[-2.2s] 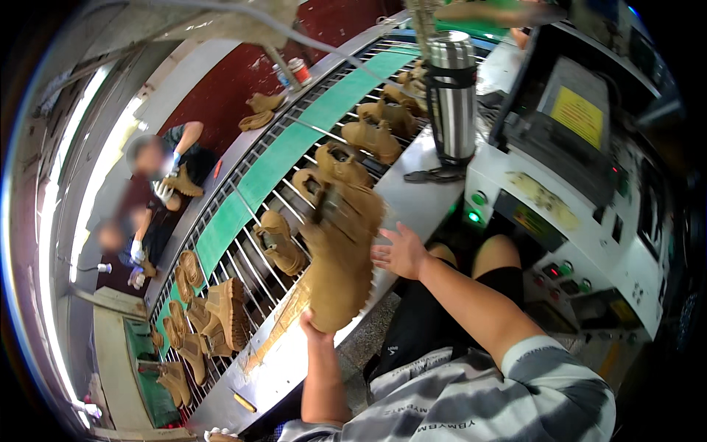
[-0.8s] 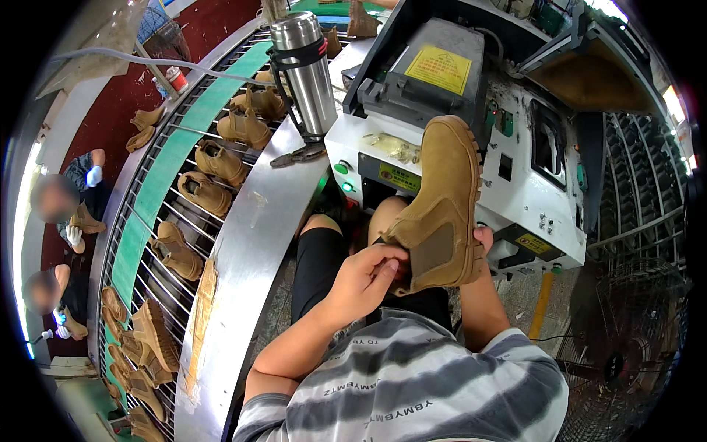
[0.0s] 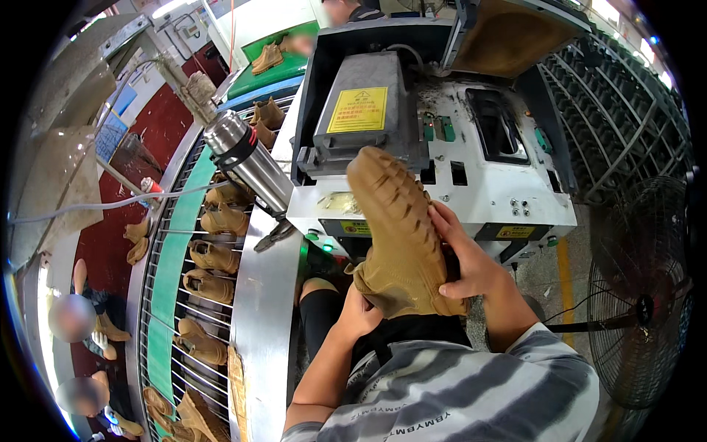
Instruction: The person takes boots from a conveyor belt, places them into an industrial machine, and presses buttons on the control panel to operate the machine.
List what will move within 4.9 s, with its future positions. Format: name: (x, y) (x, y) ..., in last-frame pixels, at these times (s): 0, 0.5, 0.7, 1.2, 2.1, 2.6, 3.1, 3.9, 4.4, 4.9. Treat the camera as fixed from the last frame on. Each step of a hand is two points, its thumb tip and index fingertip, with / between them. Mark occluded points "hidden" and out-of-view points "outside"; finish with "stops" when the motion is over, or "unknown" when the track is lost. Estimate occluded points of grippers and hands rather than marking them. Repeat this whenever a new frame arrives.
tan suede ankle boot: (400, 238) (459, 214) (503, 168) (510, 102) (500, 113) (496, 109) (498, 114) (498, 114) hidden hidden
tan suede ankle boot: hidden (363, 115) (363, 115) (363, 115) (363, 115) (363, 115) (363, 115) (363, 115) (369, 114) (383, 93)
left hand: (387, 299)/(390, 257) (416, 282)/(417, 263) (370, 280)/(372, 277) (318, 293)/(321, 295) (331, 292)/(332, 294) (329, 293)/(331, 296) (422, 269)/(421, 270) (358, 275)/(352, 272) (275, 345)/(279, 347) (277, 346)/(281, 348)
right hand: (442, 295)/(428, 209) (495, 240)/(484, 180) (526, 192)/(536, 144) (507, 92)/(518, 71) (502, 132)/(511, 112) (496, 131)/(507, 111) (552, 179)/(555, 181) (416, 301)/(404, 293) (348, 102)/(375, 73) (363, 74)/(381, 52)

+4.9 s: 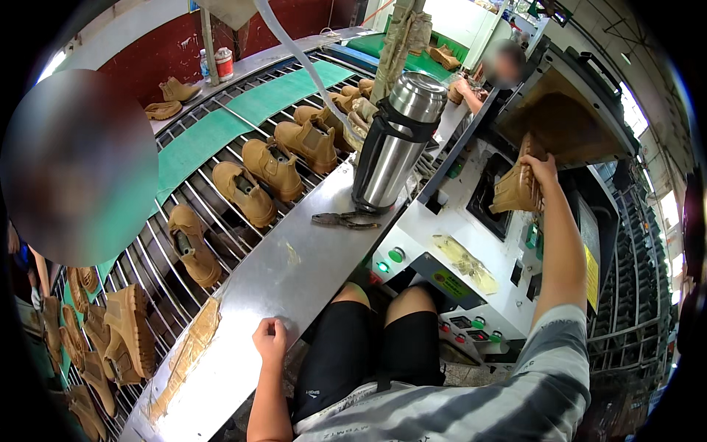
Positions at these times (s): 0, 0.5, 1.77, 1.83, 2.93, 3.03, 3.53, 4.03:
tan suede ankle boot: (519, 180) (384, 285) (161, 264) (162, 268) (170, 269) stops
tan suede ankle boot: (129, 328) (129, 328) (129, 328) (129, 328) (125, 337) (154, 360) (344, 376) (386, 372)
left hand: (276, 320)/(278, 324) (331, 328)/(348, 288) (181, 281)/(155, 280) (183, 278)/(156, 277) (111, 336)/(101, 338) (129, 362)/(118, 356) (228, 418)/(241, 419) (324, 408)/(321, 400)
right hand: (525, 158)/(544, 152) (428, 326)/(438, 264) (272, 318)/(276, 316) (273, 316)/(277, 315) (244, 345)/(234, 312) (231, 374)/(218, 326) (355, 400)/(347, 359) (409, 415)/(408, 364)

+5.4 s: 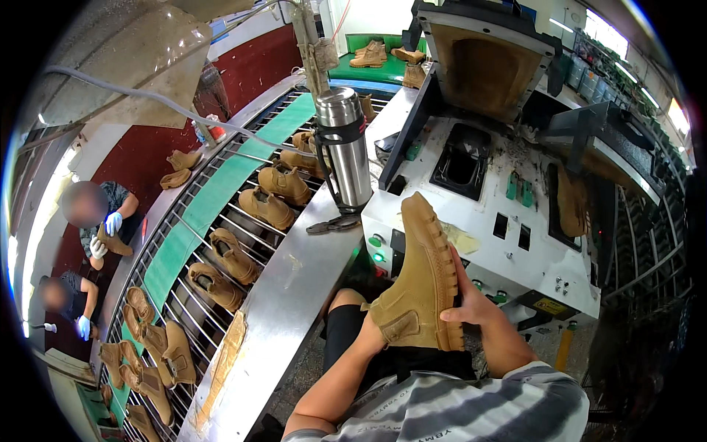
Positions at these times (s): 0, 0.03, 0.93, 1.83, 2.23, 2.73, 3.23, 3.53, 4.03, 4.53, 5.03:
tan suede ankle boot: (570, 202) (570, 202) (570, 202) (570, 202) (570, 202) (570, 202) (570, 202) (570, 202) (570, 202) (572, 197) (584, 189)
tan suede ankle boot: (420, 282) (421, 281) (460, 231) (473, 153) (467, 152) (466, 153) (464, 149) (466, 152) (465, 151) (465, 151) hidden
left hand: (411, 314)/(410, 292) (413, 313)/(413, 291) (416, 291)/(422, 281) (394, 288)/(398, 287) (392, 286)/(396, 287) (393, 287)/(396, 287) (394, 286)/(396, 287) (393, 286)/(396, 287) (373, 278)/(374, 269) (381, 276)/(386, 275) (393, 290)/(395, 291)
right hand: (441, 317)/(450, 242) (442, 317)/(453, 242) (479, 238)/(498, 199) (462, 143)/(483, 141) (457, 144)/(484, 135) (456, 144)/(482, 135) (454, 163)/(462, 149) (454, 165)/(463, 148) (495, 206)/(499, 188) (577, 204)/(595, 204) (582, 203)/(604, 195)

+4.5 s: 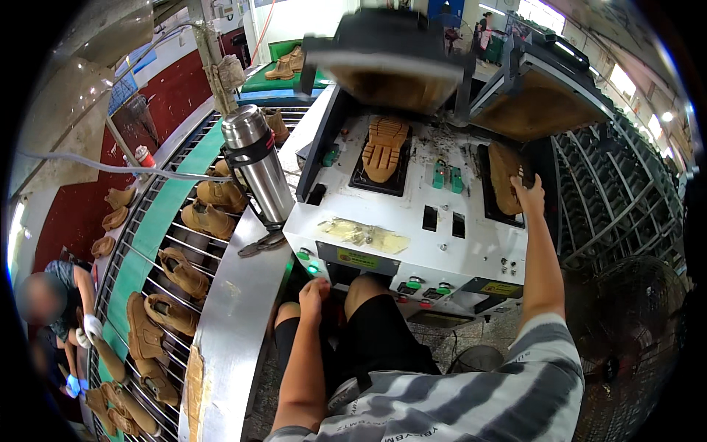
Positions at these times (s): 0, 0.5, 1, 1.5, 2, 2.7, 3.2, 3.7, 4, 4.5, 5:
tan suede ankle boot: (508, 177) (519, 168) (498, 219) (173, 383) (152, 420) (153, 376) (158, 360) stops
tan suede ankle boot: (143, 328) (143, 328) (143, 328) (143, 328) (143, 328) (143, 328) (131, 318) (131, 315) (133, 297) (200, 339) (327, 343)
left hand: (319, 281)/(324, 279) (335, 292)/(338, 292) (374, 308)/(373, 282) (187, 420)/(185, 401) (161, 440)/(160, 433) (161, 384)/(152, 389) (152, 330)/(155, 337) (145, 324)/(153, 334) (119, 296)/(123, 301) (148, 345)/(150, 379) (281, 400)/(283, 391)
right hand: (515, 183)/(535, 181) (519, 183)/(543, 171) (486, 249)/(492, 227) (256, 372)/(243, 355) (291, 329)/(286, 321) (275, 334)/(271, 330) (241, 328)/(244, 328) (241, 333)/(243, 332) (239, 333)/(241, 332) (229, 373)/(208, 330) (358, 378)/(330, 339)

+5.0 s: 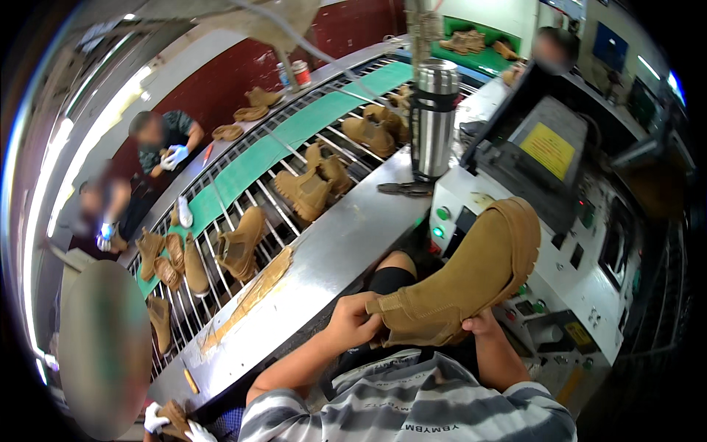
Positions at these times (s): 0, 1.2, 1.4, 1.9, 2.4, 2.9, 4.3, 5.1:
tan suede ankle boot: (464, 276) (486, 305) (486, 302) (489, 297) (576, 286) (640, 227) (629, 248) (629, 248)
left hand: (380, 314)/(388, 307) (450, 334)/(464, 313) (458, 324)/(467, 306) (465, 313)/(475, 297) (474, 295)/(477, 303) (425, 269)/(426, 273) (519, 332)/(516, 331) (254, 262)/(224, 263)
right hand: (458, 326)/(451, 283) (476, 335)/(491, 294) (480, 331)/(498, 292) (482, 345)/(508, 290) (570, 327)/(598, 283) (642, 230)/(656, 215) (598, 372)/(593, 373) (473, 297)/(479, 302)

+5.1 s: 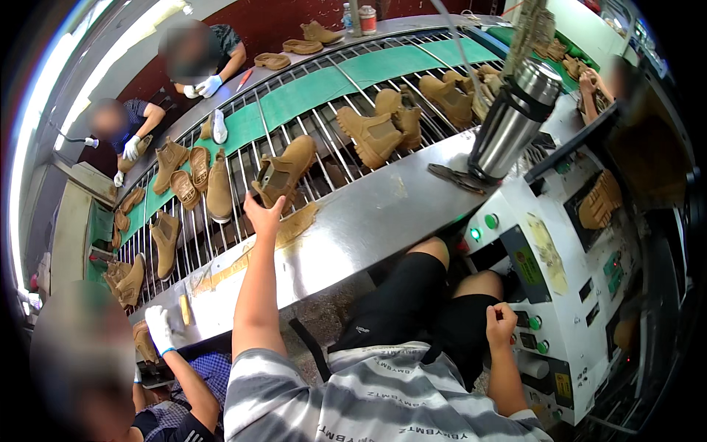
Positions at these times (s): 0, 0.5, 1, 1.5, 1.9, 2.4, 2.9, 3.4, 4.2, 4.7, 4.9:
tan suede ankle boot: (284, 172) (271, 159) (288, 160) (294, 162) stops
tan suede ankle boot: (600, 200) (600, 200) (600, 200) (598, 202) (616, 214) (585, 246) (338, 141) (332, 146) (346, 151) stops
left hand: (282, 198)/(248, 191) (259, 157)/(256, 159) (296, 162)/(277, 171) (333, 240)/(331, 241) (360, 244)/(357, 245) (489, 304)/(504, 259) (322, 163)/(321, 151) (345, 151)/(320, 146) unknown
right hand: (490, 307)/(493, 314) (470, 314)/(473, 321) (494, 304)/(497, 309) (599, 181)/(624, 191) (629, 191)/(633, 196) (598, 288)/(618, 256) (479, 284)/(483, 273) (480, 336)/(481, 332) (474, 339)/(477, 335) (472, 335)/(475, 332) (451, 314)/(452, 312)

